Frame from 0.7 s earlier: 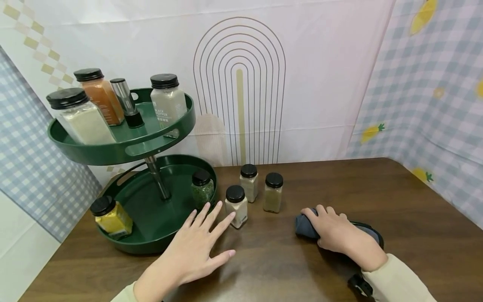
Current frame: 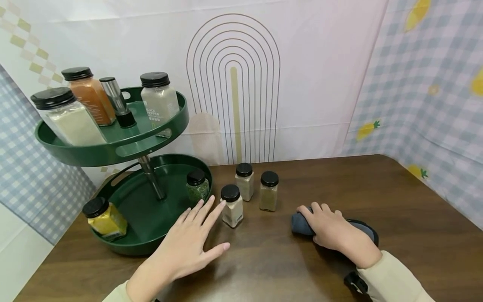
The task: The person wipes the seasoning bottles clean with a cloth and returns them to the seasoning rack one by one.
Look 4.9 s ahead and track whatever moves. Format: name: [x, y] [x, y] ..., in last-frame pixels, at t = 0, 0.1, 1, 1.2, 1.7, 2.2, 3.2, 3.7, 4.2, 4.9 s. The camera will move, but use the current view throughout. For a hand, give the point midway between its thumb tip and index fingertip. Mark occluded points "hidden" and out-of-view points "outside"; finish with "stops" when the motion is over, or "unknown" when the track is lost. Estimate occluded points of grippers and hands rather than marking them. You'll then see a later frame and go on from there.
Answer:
small cream spice jar with black lid: [232, 206] [232, 206] [232, 206] [232, 205] [232, 204] [230, 206] [239, 216] [258, 232] [261, 236] [259, 238]
dark blue-gray cloth: [317, 226] [317, 226] [316, 226] [315, 226] [313, 225] [312, 223] [300, 211] [277, 211] [281, 223] [280, 220]
left hand: [230, 221] [229, 217] [235, 195] [236, 198] [239, 204] [238, 206] [247, 215] [266, 232] [273, 238] [268, 245]
right hand: [305, 225] [305, 225] [305, 224] [306, 224] [307, 223] [311, 225] [292, 194] [280, 205] [288, 217] [289, 214]

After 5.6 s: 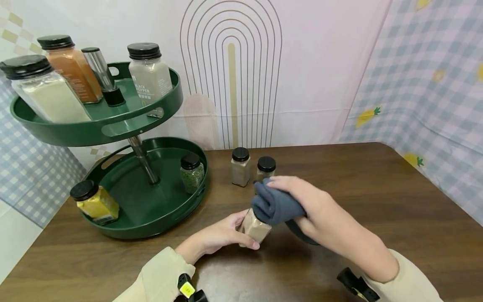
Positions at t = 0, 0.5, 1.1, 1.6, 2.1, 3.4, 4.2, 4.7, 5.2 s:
small cream spice jar with black lid: [257, 224] [259, 225] [249, 210] [242, 210] [239, 207] [256, 222] [248, 221] [247, 216] [249, 215]
dark blue-gray cloth: [279, 206] [280, 209] [292, 188] [243, 190] [264, 195] [269, 201] [254, 199] [266, 199] [275, 182]
left hand: [264, 231] [265, 228] [259, 213] [252, 209] [250, 211] [261, 227] [258, 220] stops
right hand: [285, 196] [288, 202] [297, 181] [252, 186] [272, 191] [273, 192] [262, 194] [273, 195] [279, 178]

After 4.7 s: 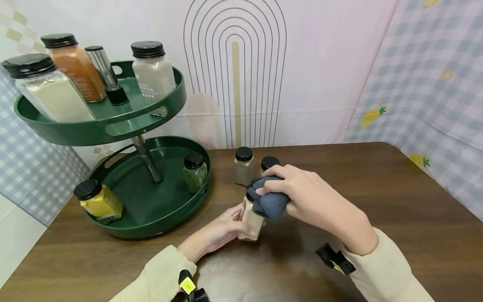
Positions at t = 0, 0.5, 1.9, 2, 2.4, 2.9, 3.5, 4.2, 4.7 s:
small cream spice jar with black lid: [251, 216] [253, 215] [257, 223] [258, 223] [260, 222] [258, 220] [254, 220] [256, 217] [257, 222]
dark blue-gray cloth: [270, 199] [279, 182] [261, 200] [259, 202] [267, 199] [289, 195] [269, 202] [295, 183] [268, 202]
left hand: [260, 218] [261, 220] [264, 223] [265, 220] [265, 228] [264, 225] [263, 222] [262, 223] [264, 226]
right hand: [277, 195] [284, 178] [270, 192] [270, 195] [276, 192] [294, 189] [277, 196] [298, 178] [275, 194]

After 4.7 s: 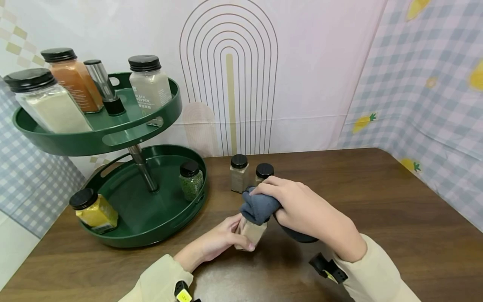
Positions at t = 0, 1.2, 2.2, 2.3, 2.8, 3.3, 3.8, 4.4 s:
small cream spice jar with black lid: [253, 227] [249, 226] [251, 226] [249, 224] [241, 216] [248, 221] [242, 214] [247, 216]
dark blue-gray cloth: [263, 207] [259, 208] [257, 204] [261, 202] [295, 207] [266, 206] [263, 208] [265, 198]
left hand: [259, 231] [258, 226] [257, 226] [257, 227] [253, 214] [258, 218] [252, 213] [255, 215]
right hand: [269, 199] [267, 202] [266, 196] [270, 195] [299, 201] [267, 197] [272, 207] [273, 193]

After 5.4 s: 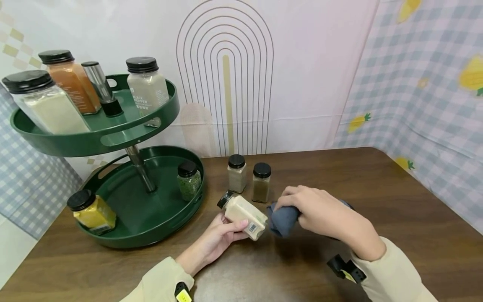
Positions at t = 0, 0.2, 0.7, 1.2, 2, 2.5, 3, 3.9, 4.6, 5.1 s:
dark blue-gray cloth: [285, 219] [274, 204] [257, 214] [281, 227] [267, 214] [290, 218] [256, 217] [267, 207] [280, 231] [269, 202]
right hand: [290, 211] [282, 198] [265, 209] [289, 220] [271, 209] [292, 210] [263, 211] [274, 201] [289, 223] [274, 196]

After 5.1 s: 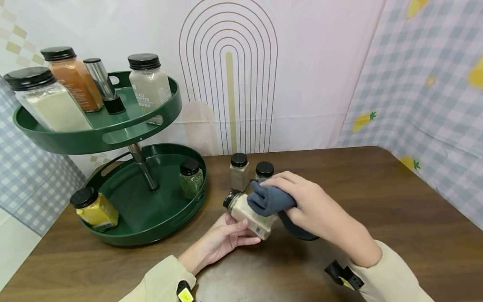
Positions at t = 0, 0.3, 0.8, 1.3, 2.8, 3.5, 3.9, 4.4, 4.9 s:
dark blue-gray cloth: [272, 201] [260, 209] [277, 220] [277, 199] [259, 211] [297, 230] [260, 208] [274, 226] [279, 198]
left hand: [255, 213] [255, 211] [248, 204] [252, 210] [250, 207] [246, 202] stops
right hand: [277, 196] [268, 204] [284, 215] [279, 192] [268, 207] [299, 223] [269, 200] [285, 224] [284, 195]

